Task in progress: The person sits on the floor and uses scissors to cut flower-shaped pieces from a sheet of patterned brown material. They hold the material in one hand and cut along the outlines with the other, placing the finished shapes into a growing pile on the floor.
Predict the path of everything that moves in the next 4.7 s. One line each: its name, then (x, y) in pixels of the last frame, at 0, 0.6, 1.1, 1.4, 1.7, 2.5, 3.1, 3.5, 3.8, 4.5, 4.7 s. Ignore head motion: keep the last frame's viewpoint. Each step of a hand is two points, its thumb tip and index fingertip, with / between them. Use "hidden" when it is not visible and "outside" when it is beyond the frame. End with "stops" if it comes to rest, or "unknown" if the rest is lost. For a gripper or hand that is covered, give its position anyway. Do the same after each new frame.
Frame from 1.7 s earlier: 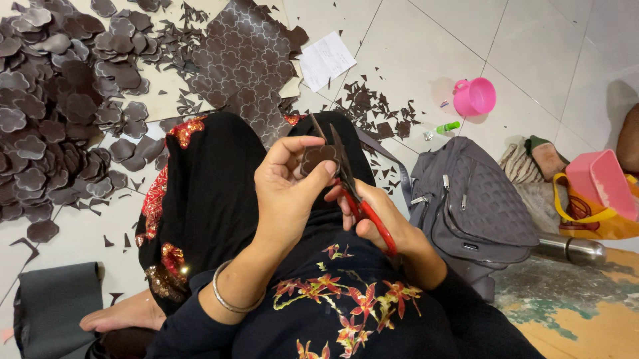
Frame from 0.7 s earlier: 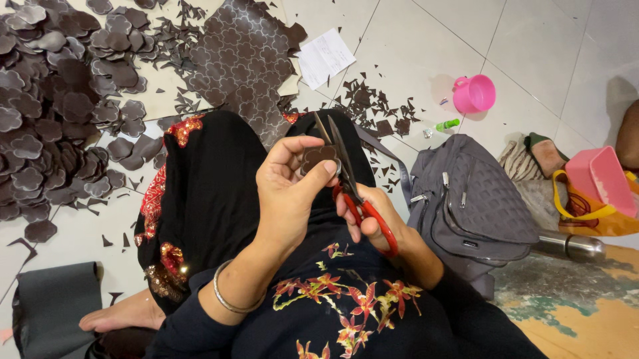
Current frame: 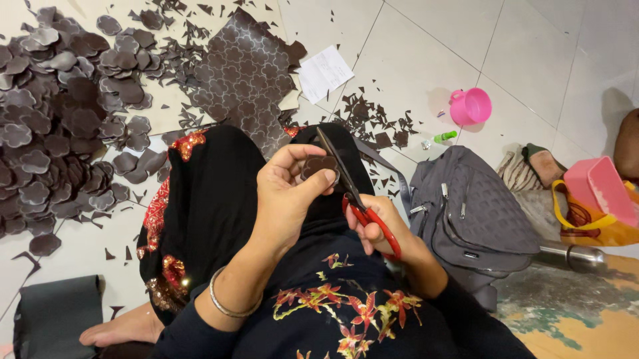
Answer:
red-handled scissors: (353, 195) (348, 189) (354, 185) (354, 183) (354, 183) (319, 115) (322, 143) (313, 160) (312, 167) stops
small brown flower cutout: (319, 169) (294, 145) (287, 139) (292, 141) (286, 139) (291, 139) (283, 140) stops
left hand: (330, 172)/(323, 155) (305, 141)/(303, 136) (278, 125)/(292, 126) (285, 125)/(292, 128) (290, 128)/(289, 130) (304, 133)/(300, 124) (292, 130)/(289, 127) (292, 129)/(286, 120) stops
right hand: (374, 232)/(354, 226) (330, 207)/(358, 188) (331, 187)/(361, 169) (332, 188)/(360, 171) (332, 188)/(360, 169) (290, 126)/(305, 119) (305, 147)/(309, 157) (304, 164)/(304, 181) (301, 170)/(304, 188) (304, 166)/(311, 192) (306, 167)/(316, 194)

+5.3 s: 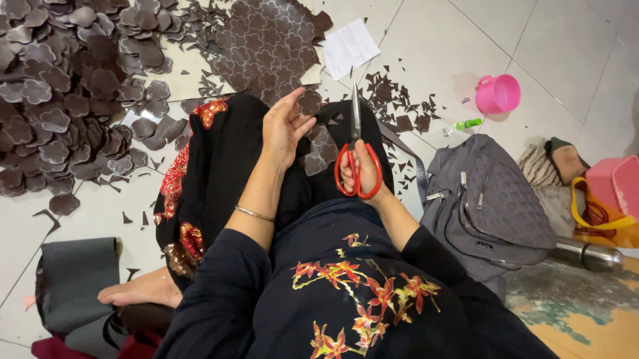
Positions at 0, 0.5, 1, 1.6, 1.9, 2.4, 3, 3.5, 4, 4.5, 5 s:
red-handled scissors: (356, 138) (357, 137) (358, 137) (359, 137) (358, 137) (356, 142) (355, 142) (363, 147) (409, 146) (421, 158) (368, 195)
small brown flower cutout: (310, 102) (311, 99) (313, 97) (311, 96) (312, 99) (109, 75) hidden hidden hidden hidden hidden
brown flower-patterned material piece: (321, 152) (321, 152) (321, 152) (321, 152) (321, 152) (321, 152) (322, 143) (329, 139) (352, 162) (354, 153) (342, 136)
left hand: (294, 86)/(308, 75) (307, 96)/(306, 75) (307, 90)/(306, 71) (303, 94)/(302, 73) (312, 95)/(304, 75) (109, 57)/(88, 56) (316, 144)/(310, 110) (332, 143)/(322, 124) (337, 157)/(340, 138) (339, 162)/(335, 147) (323, 146)/(318, 141)
right hand: (360, 125)/(340, 158) (358, 127)/(338, 159) (356, 127)/(338, 157) (356, 129)/(339, 157) (356, 129)/(340, 155) (354, 137)/(339, 161) (352, 139)/(339, 163) (344, 149)/(342, 160) (376, 170)/(374, 165) (400, 187)/(395, 161) (375, 244)/(352, 206)

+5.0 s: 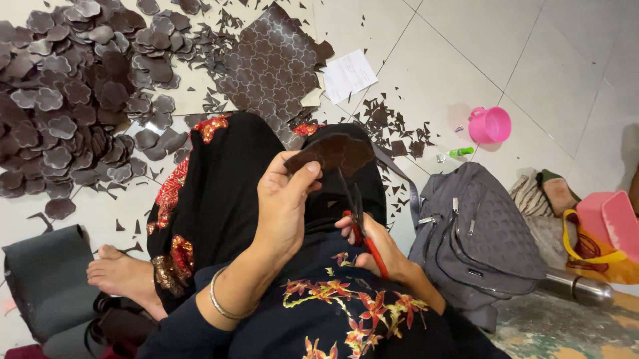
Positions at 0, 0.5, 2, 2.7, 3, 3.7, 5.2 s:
red-handled scissors: (356, 213) (356, 218) (356, 214) (365, 220) (364, 221) (361, 226) (362, 227)
brown flower-patterned material piece: (332, 156) (352, 169) (344, 166) (358, 176) (356, 177) (354, 183) (355, 183)
left hand: (314, 164)/(310, 159) (335, 180)/(328, 172) (335, 176)/(328, 161) (350, 185)/(341, 160) (345, 184)/(344, 168) (345, 187)/(334, 157) (347, 190)/(336, 163)
right hand: (360, 262)/(342, 225) (366, 255)/(338, 207) (364, 249)/(340, 225) (372, 258)/(343, 226) (370, 257)/(343, 225) (370, 265)/(340, 232) (389, 266)/(351, 245)

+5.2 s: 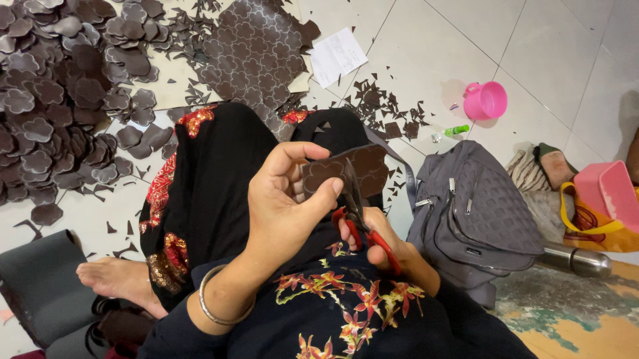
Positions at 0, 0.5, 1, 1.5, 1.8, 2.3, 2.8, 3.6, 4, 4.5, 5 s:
red-handled scissors: (356, 217) (355, 216) (355, 215) (355, 213) (355, 213) (357, 209) (356, 206) (354, 206) (356, 207) (358, 205) (357, 202)
brown flower-patterned material piece: (345, 174) (346, 175) (345, 175) (342, 172) (341, 170) (341, 169) (341, 168) (340, 166) (340, 166) (343, 165) (343, 160)
left hand: (336, 182)/(323, 154) (335, 183)/(322, 156) (333, 182)/(318, 154) (331, 179)/(316, 153) (332, 178)/(317, 153) (332, 177)/(316, 153) (331, 172)/(315, 148) (329, 170)/(313, 149) (330, 172)/(313, 152) (329, 167)/(316, 151) (326, 162)/(316, 163)
right hand: (385, 257)/(346, 236) (385, 254)/(337, 228) (388, 255)/(333, 225) (389, 251)/(345, 232) (390, 250)/(343, 233) (389, 250)/(346, 228) (385, 244)/(346, 227) (388, 241)/(342, 231) (386, 239)/(350, 235) (390, 244)/(350, 230) (385, 243)/(349, 227)

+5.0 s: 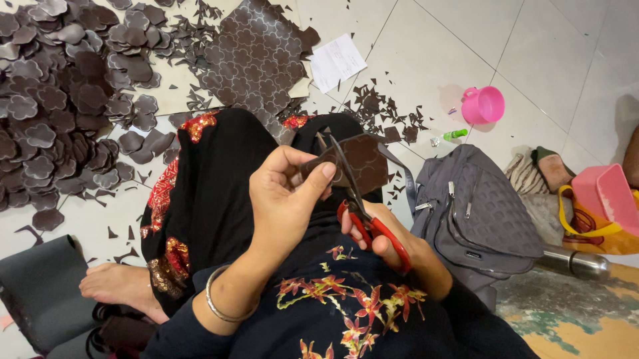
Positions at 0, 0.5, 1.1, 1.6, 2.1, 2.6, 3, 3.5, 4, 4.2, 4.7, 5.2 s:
red-handled scissors: (358, 205) (359, 205) (357, 205) (357, 201) (357, 202) (358, 198) (356, 198) (374, 191) (375, 208) stops
brown flower-patterned material piece: (345, 165) (345, 165) (348, 163) (350, 160) (350, 164) (349, 164) (334, 174) (323, 169) (342, 177) (342, 179) stops
left hand: (328, 166)/(319, 168) (328, 171)/(324, 167) (331, 172)/(326, 168) (333, 169)/(328, 165) (341, 171)/(334, 167) (342, 173)/(338, 171) (341, 171)/(338, 169) (335, 169)/(331, 165) (352, 181)/(351, 179) (355, 182)/(352, 181) (354, 183)/(348, 186) (359, 188)/(354, 190)
right hand: (387, 247)/(350, 230) (388, 247)/(352, 231) (386, 242)/(353, 233) (383, 239)/(347, 229) (379, 242)/(349, 230) (387, 238)/(349, 226) (385, 233)/(354, 228) (398, 236)/(354, 210) (399, 252)/(355, 216) (398, 254)/(357, 217) (395, 253)/(358, 220) (405, 252)/(363, 225)

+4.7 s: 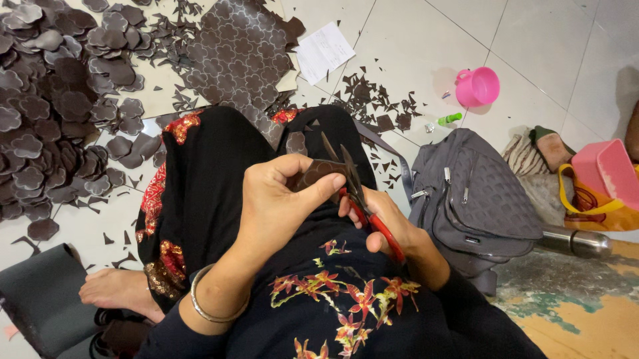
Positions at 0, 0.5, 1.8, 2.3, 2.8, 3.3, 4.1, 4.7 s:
red-handled scissors: (358, 199) (362, 200) (369, 201) (363, 183) (353, 195) (352, 197) (352, 201) (358, 203)
brown flower-patterned material piece: (323, 176) (325, 178) (323, 177) (322, 155) (333, 166) (335, 171) (337, 176) (336, 179)
left hand: (335, 178)/(331, 180) (340, 183)/(336, 185) (336, 186)/(327, 184) (318, 149)/(324, 141) (328, 166)/(320, 155) (328, 171)/(316, 167) (329, 175)/(317, 172) (325, 180)/(315, 176)
right hand: (381, 246)/(347, 213) (392, 244)/(353, 218) (397, 241)/(374, 221) (364, 228)/(335, 186) (357, 237)/(325, 196) (371, 241)/(330, 204) (376, 246)/(332, 205) (363, 218)/(335, 207)

